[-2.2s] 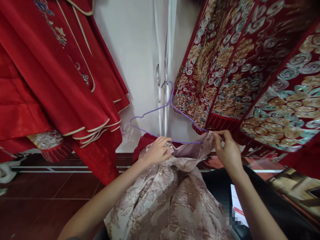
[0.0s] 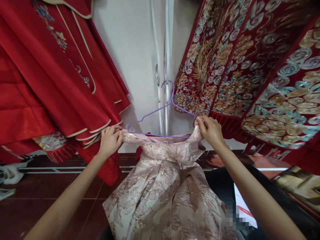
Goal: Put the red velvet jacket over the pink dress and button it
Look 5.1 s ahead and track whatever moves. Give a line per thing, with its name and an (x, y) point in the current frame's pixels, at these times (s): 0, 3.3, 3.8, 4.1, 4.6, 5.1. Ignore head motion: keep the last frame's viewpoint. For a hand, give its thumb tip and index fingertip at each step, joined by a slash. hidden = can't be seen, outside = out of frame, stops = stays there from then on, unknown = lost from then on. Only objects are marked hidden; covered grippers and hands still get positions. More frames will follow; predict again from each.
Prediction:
pink brocade dress: (167, 187) (164, 171) (160, 190) stops
red velvet jacket: (139, 152) (173, 133) (174, 130) (175, 127) (173, 128) (170, 132)
purple wire hanger: (170, 112) (172, 111) (171, 112) (170, 102) stops
left hand: (122, 133)/(124, 133) (142, 129)/(141, 126) (139, 124)/(138, 122) (135, 113)/(134, 112) (139, 125)/(136, 122) (167, 142)/(168, 137)
right hand: (197, 120)/(196, 121) (202, 134)/(201, 135) unknown

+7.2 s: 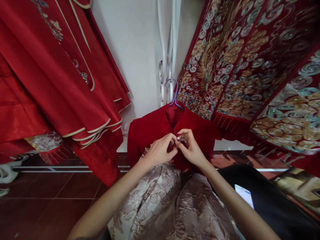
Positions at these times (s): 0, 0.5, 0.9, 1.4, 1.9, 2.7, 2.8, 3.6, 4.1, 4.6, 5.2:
red velvet jacket: (173, 133) (172, 138) stops
left hand: (175, 149)/(177, 142) (156, 168)/(160, 166) (158, 175)/(163, 170) (161, 182)/(162, 176) (164, 186)/(172, 162) (152, 157)/(149, 149) (153, 158)/(150, 150) (152, 157)/(153, 150) (154, 153)/(154, 148) (152, 151)/(154, 147) (153, 170)/(152, 164)
right hand: (177, 143)/(179, 136) (169, 164)/(168, 151) (175, 159)/(178, 148) (173, 162)/(175, 149) (193, 154)/(198, 152) (165, 166)/(170, 158) (164, 168)/(168, 160) (158, 155)/(162, 154) (156, 151)/(158, 150) (156, 148)/(158, 149) (173, 161)/(170, 160)

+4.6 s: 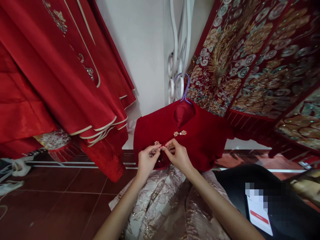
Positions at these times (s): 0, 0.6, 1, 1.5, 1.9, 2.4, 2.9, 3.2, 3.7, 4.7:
left hand: (160, 150)/(161, 146) (161, 169)/(159, 163) (163, 170)/(160, 165) (163, 169)/(163, 166) (162, 168)/(163, 164) (163, 165)/(162, 163) (164, 165)/(163, 163) (160, 164)/(160, 160) (163, 166)/(162, 163) (174, 171)/(175, 171)
right hand: (164, 147)/(166, 148) (182, 160)/(178, 159) (178, 166)/(178, 162) (177, 171)/(178, 171) (166, 166)/(168, 165) (167, 163)/(168, 163) (167, 163)/(167, 162) (171, 165)/(169, 163) (177, 162)/(175, 161) (171, 174)/(174, 167)

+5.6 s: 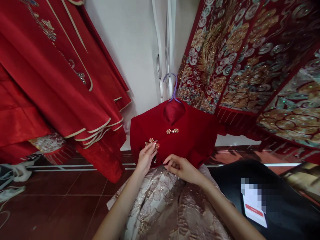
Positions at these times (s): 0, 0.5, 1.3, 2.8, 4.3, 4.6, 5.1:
pink brocade dress: (169, 202) (169, 202) (169, 202) (169, 202) hidden (172, 187) (170, 189)
red velvet jacket: (173, 135) (174, 134) (175, 133) (176, 134) (172, 120) (176, 122) (161, 138)
purple wire hanger: (174, 97) (174, 97) (174, 97) (174, 97) (174, 97) (174, 97) (173, 110)
left hand: (155, 145)/(156, 143) (155, 143)/(155, 143) (164, 135)/(168, 139) (171, 134)/(171, 128) unknown
right hand: (166, 168)/(165, 165) (168, 166)/(167, 164) (172, 164)/(170, 163) (173, 165)/(171, 163) (188, 126)/(200, 121) (208, 119)/(211, 114) (211, 125)/(211, 125)

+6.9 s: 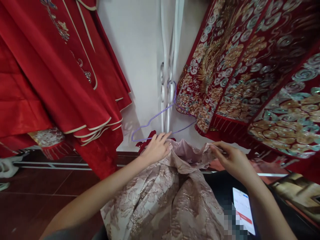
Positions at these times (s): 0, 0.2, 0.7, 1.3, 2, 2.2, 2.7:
purple wire hanger: (170, 117) (170, 117) (170, 117) (170, 117) (176, 114) stops
left hand: (170, 147)/(168, 145) (154, 142)/(154, 145) (151, 139)/(151, 144) (154, 141)/(153, 146) (133, 128)/(134, 128) (126, 129)/(128, 130) (127, 131)/(129, 132)
right hand: (211, 147)/(208, 148) (221, 144)/(219, 144) unknown

